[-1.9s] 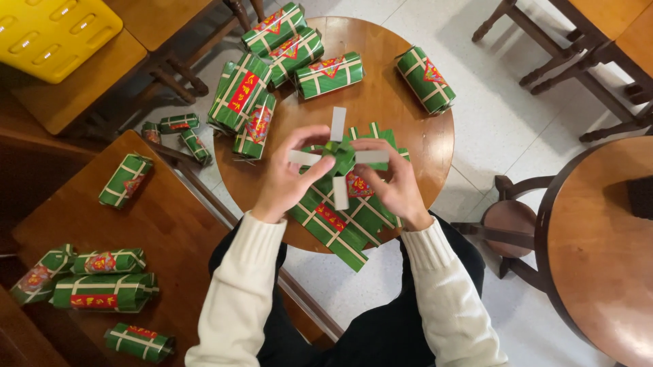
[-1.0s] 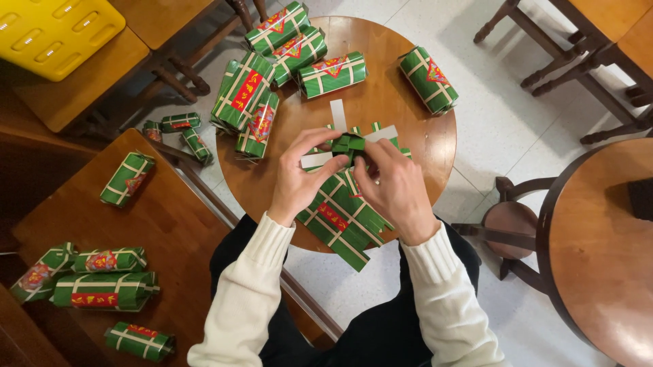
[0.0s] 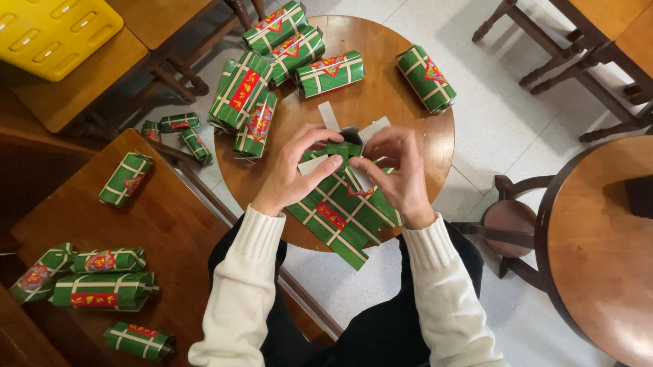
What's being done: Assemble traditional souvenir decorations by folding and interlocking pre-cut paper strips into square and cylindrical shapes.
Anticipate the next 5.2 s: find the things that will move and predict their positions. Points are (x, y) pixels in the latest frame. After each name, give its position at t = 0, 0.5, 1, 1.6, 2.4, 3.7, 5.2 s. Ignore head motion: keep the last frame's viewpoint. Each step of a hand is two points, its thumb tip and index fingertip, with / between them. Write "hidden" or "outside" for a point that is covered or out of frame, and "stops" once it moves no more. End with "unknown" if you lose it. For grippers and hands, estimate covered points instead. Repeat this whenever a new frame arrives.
left hand: (342, 160)/(341, 136) (344, 159)/(340, 134) (344, 159)/(346, 139) (351, 174)/(339, 136) (341, 176)/(323, 166) (328, 171)/(321, 134) (338, 178)/(342, 149)
right hand: (352, 160)/(376, 138) (354, 157)/(354, 146) (358, 156)/(352, 141) (370, 170)/(353, 147) (353, 169)/(352, 153) (360, 172)/(353, 156) (357, 179)/(357, 140)

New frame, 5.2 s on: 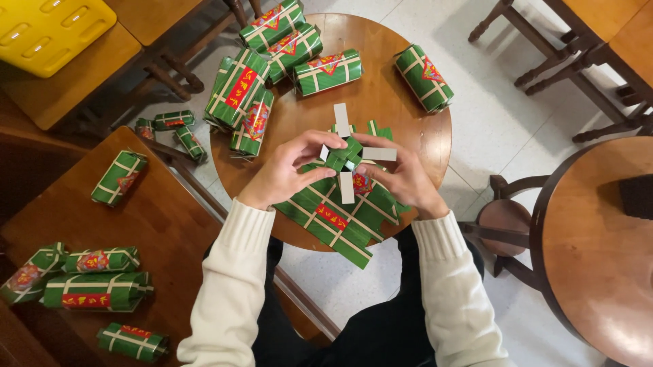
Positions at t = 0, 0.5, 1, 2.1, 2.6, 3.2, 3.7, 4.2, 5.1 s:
left hand: (337, 175)/(341, 145) (336, 175)/(336, 153) (338, 169)/(332, 158) (339, 162)/(341, 157) (340, 157)/(346, 135) (343, 153)/(350, 142) (345, 152)/(352, 147) (346, 153)/(352, 152) (343, 153)/(350, 153)
right hand: (355, 176)/(356, 137) (360, 168)/(354, 142) (361, 153)/(362, 136) (357, 157)/(354, 150) (353, 163)/(355, 144) (356, 161)/(356, 143) (355, 162)/(355, 145) (357, 162)/(358, 144) (358, 160)/(361, 145)

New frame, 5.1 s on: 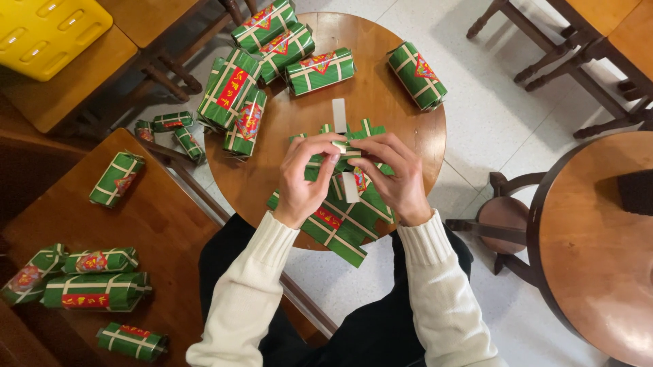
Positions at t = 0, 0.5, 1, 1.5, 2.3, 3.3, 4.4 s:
green cylindrical paper decoration: (344, 153) (345, 153) (346, 154) (346, 156) (338, 150) (340, 146) (344, 116)
left hand: (334, 151)/(341, 151) (344, 158)/(344, 148) (341, 162)/(345, 150) (341, 165)/(343, 150) (342, 161)/(320, 117) (329, 154)/(335, 145) (329, 145)/(328, 150)
right hand: (350, 158)/(352, 143) (351, 159)/(351, 141) (349, 165)/(352, 147) (351, 164)/(356, 150) (353, 157)/(363, 130) (352, 148)/(351, 140) (341, 153)/(346, 152)

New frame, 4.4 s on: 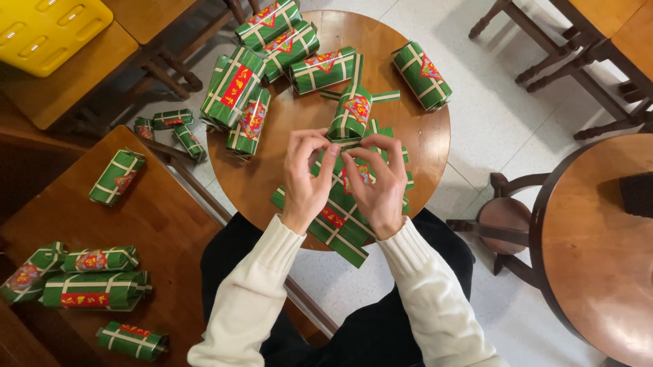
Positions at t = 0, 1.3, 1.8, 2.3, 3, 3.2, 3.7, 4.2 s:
green cylindrical paper decoration: (350, 116) (344, 114) (345, 115) (354, 112) (349, 100) (349, 95) (344, 98) (381, 146)
left hand: (334, 144)/(333, 150) (342, 150)/(339, 157) (345, 155)/(345, 159) (350, 158)/(347, 164) (350, 149)/(355, 147) (343, 152)/(333, 126) (342, 155)/(327, 126) (342, 174)/(341, 123)
right hand: (346, 153)/(351, 153) (359, 148)/(360, 147) (363, 145)/(363, 147) (361, 146)/(364, 147) (359, 154)/(365, 149) (353, 158)/(357, 152) (353, 158)/(354, 153) (341, 173)/(363, 122)

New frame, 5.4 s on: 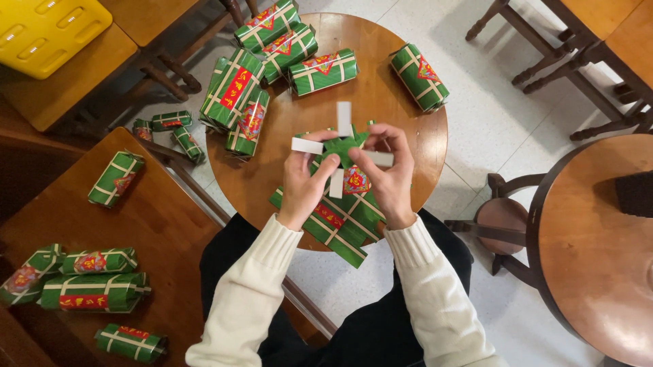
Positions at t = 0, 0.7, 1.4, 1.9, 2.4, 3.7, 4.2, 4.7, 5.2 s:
left hand: (337, 156)/(335, 134) (335, 155)/(329, 152) (347, 163)/(345, 141) (351, 167)/(351, 152) (346, 169)/(350, 155) stops
right hand: (353, 150)/(372, 129) (350, 153)/(348, 147) (357, 157)/(353, 152) (356, 154)/(359, 131) (357, 156)/(357, 139) (354, 163)/(353, 146) (358, 161)/(355, 145) stops

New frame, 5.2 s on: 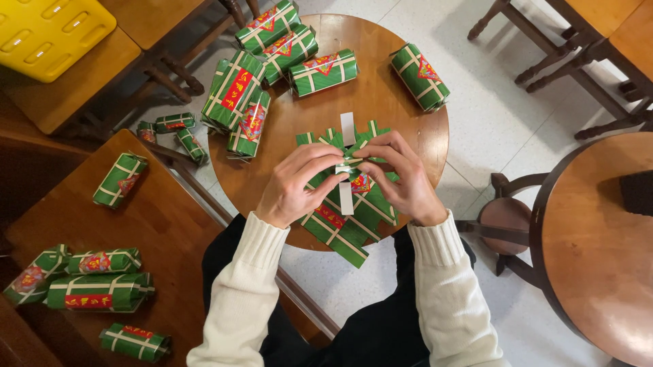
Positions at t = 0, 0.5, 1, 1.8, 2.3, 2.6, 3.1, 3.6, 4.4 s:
green cylindrical paper decoration: (348, 162) (351, 167) (352, 168) (333, 155) (338, 152) (339, 151) (339, 147) (339, 151) (335, 146)
left hand: (343, 174)/(346, 161) (353, 180)/(354, 168) (352, 178)/(352, 167) (336, 181)/(316, 139) (347, 173)/(319, 162) (350, 170)/(317, 163) (356, 165)/(286, 130) (331, 150)/(326, 138) (326, 144)/(296, 135)
right hand: (361, 165)/(357, 152) (358, 163)/(359, 143) (361, 168)/(357, 161) (347, 169)/(344, 137) (351, 173)/(351, 137) (345, 176)/(354, 136) (353, 160)/(359, 138) (352, 157)/(351, 139) (361, 151)/(387, 128)

